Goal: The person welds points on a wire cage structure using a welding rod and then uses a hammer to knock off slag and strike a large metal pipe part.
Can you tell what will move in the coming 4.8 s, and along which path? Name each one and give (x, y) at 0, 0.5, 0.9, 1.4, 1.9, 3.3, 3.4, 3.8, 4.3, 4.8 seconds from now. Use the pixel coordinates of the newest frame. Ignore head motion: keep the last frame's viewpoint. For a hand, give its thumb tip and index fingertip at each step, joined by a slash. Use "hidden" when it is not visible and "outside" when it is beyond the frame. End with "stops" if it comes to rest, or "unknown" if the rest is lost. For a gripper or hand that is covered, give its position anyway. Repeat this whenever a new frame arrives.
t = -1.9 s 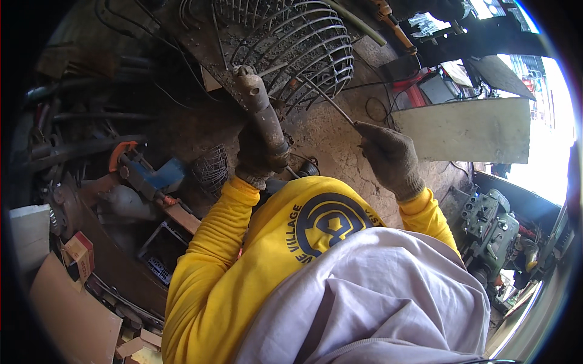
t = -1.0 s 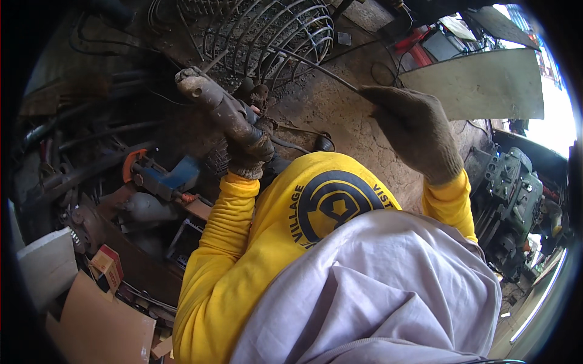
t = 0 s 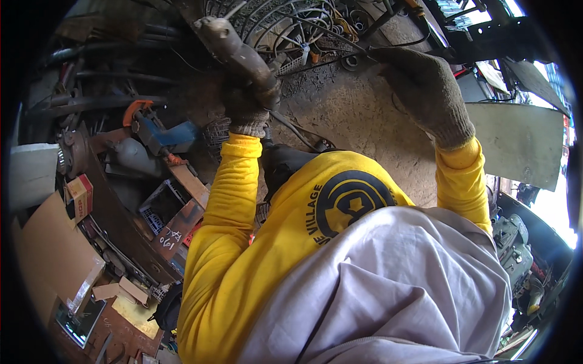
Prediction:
welding electrode holder: (240, 59) (239, 56) (243, 58) (177, 111) (123, 67) (151, 3) (151, 3) (154, 3) (178, 42) (209, 70)
thin metal rod: (330, 33) (297, 39) (293, 38) (266, 65) (174, 73) (199, 26) (198, 26) (200, 25) (215, 37) (311, 56)
left hand: (249, 74)/(256, 61) (243, 74)/(250, 64) (237, 76)/(251, 71) (198, 105)/(216, 91) (164, 82)/(173, 62) (191, 36)/(194, 35) (191, 38)/(194, 37) (191, 36)/(194, 30) (211, 70)/(216, 56) (236, 102)/(242, 85)
right hand: (385, 68)/(374, 56) (355, 84)/(342, 65) (352, 86)/(337, 65) (317, 114)/(307, 92) (241, 67)/(312, 50) (241, 62)/(277, 42) (240, 62)/(277, 42) (241, 59)/(277, 43) (221, 105)/(232, 100) (331, 139)/(340, 110)

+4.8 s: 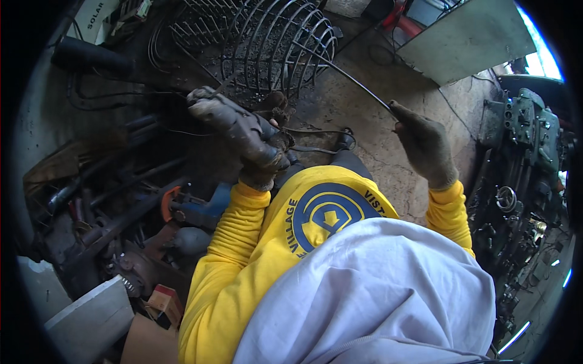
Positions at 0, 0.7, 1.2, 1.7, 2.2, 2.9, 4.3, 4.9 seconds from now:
welding electrode holder: (237, 127) (281, 113) (282, 106) (293, 106) (289, 107) (250, 136) (241, 124) (236, 143)
thin metal rod: (344, 73) (340, 66) (337, 60) (331, 71) (327, 68) (320, 67) (318, 68) (321, 73)
left hand: (280, 141)/(277, 124) (287, 127)/(278, 111) (307, 123)/(287, 110) (311, 122)/(284, 103) (303, 125)/(280, 106) (285, 142)/(271, 130) (252, 131)/(260, 132) (278, 144)/(277, 138)
right hand: (398, 129)/(392, 105) (410, 90)/(391, 76) (408, 87)/(386, 71) (386, 96)/(368, 80) (378, 90)/(359, 75) (378, 90)/(362, 76) (376, 90)/(361, 74) (368, 97)/(357, 83)

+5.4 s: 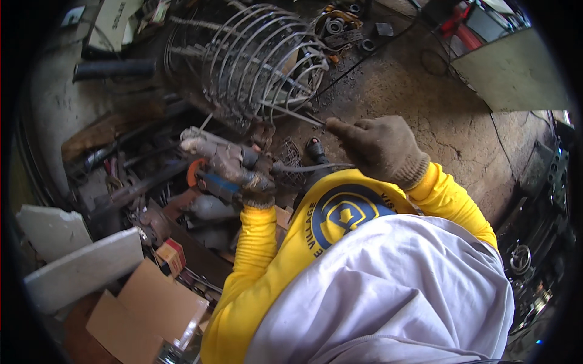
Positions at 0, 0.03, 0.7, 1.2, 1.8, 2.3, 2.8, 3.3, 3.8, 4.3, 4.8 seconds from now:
welding electrode holder: (226, 157) (227, 156) (259, 136) (247, 154) (203, 185) (168, 164) (183, 64) (174, 55) (179, 52) (179, 54) (175, 58)
thin metal rod: (291, 113) (293, 112) (289, 110) (285, 131) (247, 173) (218, 163) (220, 95) (216, 84) (219, 84) (220, 85) (217, 89)
metal-handled hammer: hidden hidden hidden hidden hidden hidden (317, 139) (278, 138) (274, 141) (273, 143) (269, 149)
left hand: (259, 158)/(252, 149) (258, 157)/(250, 147) (293, 151)/(277, 137) (285, 161)/(266, 146) (226, 168)/(211, 153) (166, 159)/(153, 146) (209, 82)/(206, 74) (208, 79)/(208, 69) (210, 79)/(214, 65) (211, 75)/(217, 68) (210, 80)/(213, 71)
right hand: (348, 149)/(332, 124) (349, 149)/(332, 123) (351, 148)/(333, 123) (365, 171)/(348, 148) (316, 26)/(312, 5) outside (316, 162)/(321, 140) (287, 163)/(293, 145) (285, 164)/(292, 146) (286, 166)/(291, 147) (281, 170)/(287, 153)

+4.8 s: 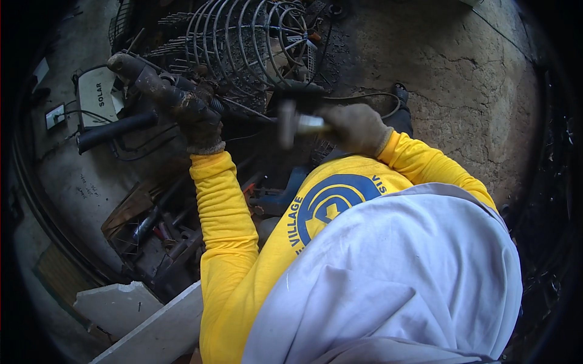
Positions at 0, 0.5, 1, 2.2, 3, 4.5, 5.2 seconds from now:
welding electrode holder: (164, 88) (165, 86) (166, 83) (163, 109) (225, 194) (283, 220) (268, 136)
thin metal rod: (219, 96) (218, 94) (219, 93) (226, 114) (288, 173) (329, 179) (323, 104)
metal-handled hammer: (299, 125) (305, 115) (305, 129) (397, 70) (372, 24) hidden hidden
left hand: (207, 91)/(207, 83) (207, 91)/(203, 82) (206, 88)/(201, 83) (189, 97)/(181, 93) (232, 184)/(239, 161) (299, 193)/(295, 189) (286, 126)/(288, 108)
right hand: (322, 139)/(319, 120) (324, 133)/(323, 115) (325, 140)/(324, 121) (407, 87)/(406, 79) (393, 39)/(389, 34) outside (387, 99)/(374, 99)

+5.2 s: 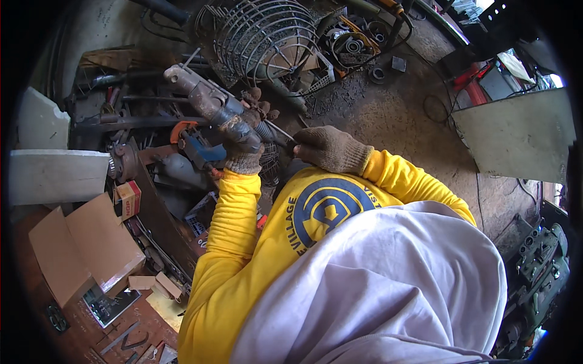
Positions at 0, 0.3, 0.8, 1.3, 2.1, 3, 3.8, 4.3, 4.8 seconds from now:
welding electrode holder: (214, 105) (216, 119) (225, 98) (241, 93) (252, 93) (256, 93) (257, 94) (260, 88) (256, 92)
thin metal rod: (260, 116) (296, 84) (287, 50) (277, 58) (265, 60) (267, 63) (273, 70) (272, 65) (282, 74)
left hand: (229, 108)/(241, 100) (221, 126)/(239, 114) (243, 107)/(244, 97) (254, 103)/(257, 96) (260, 104)/(259, 93) (267, 103)/(262, 92) (270, 104)/(260, 89) (266, 105)/(262, 93) (260, 105)/(259, 89)
right hand: (298, 149)/(295, 143) (333, 115)/(332, 107) (348, 62)/(338, 51) (328, 70)/(322, 60) (317, 71)/(306, 59) (319, 83)/(303, 68) (319, 108)/(304, 85) (314, 103)/(304, 81) (323, 113)/(310, 90)

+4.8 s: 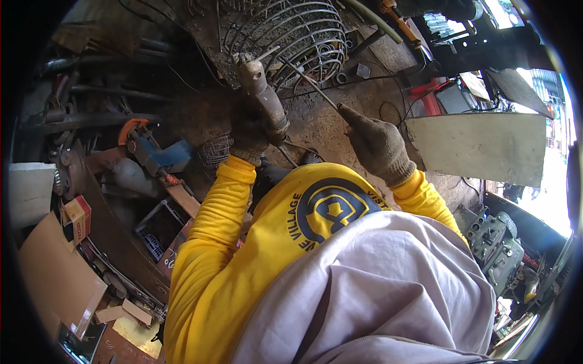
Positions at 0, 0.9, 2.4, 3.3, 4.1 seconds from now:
welding electrode holder: (263, 96) (225, 111) (206, 141) (226, 120) (247, 98)
left hand: (271, 112)/(264, 91) (250, 135)/(240, 115) (232, 152)/(235, 142) (240, 131)/(244, 122) (289, 115)/(260, 94)
right hand: (352, 134)/(343, 109) (353, 133)/(346, 111) (336, 130)/(329, 110) (341, 127)/(335, 107) (345, 132)/(337, 110)

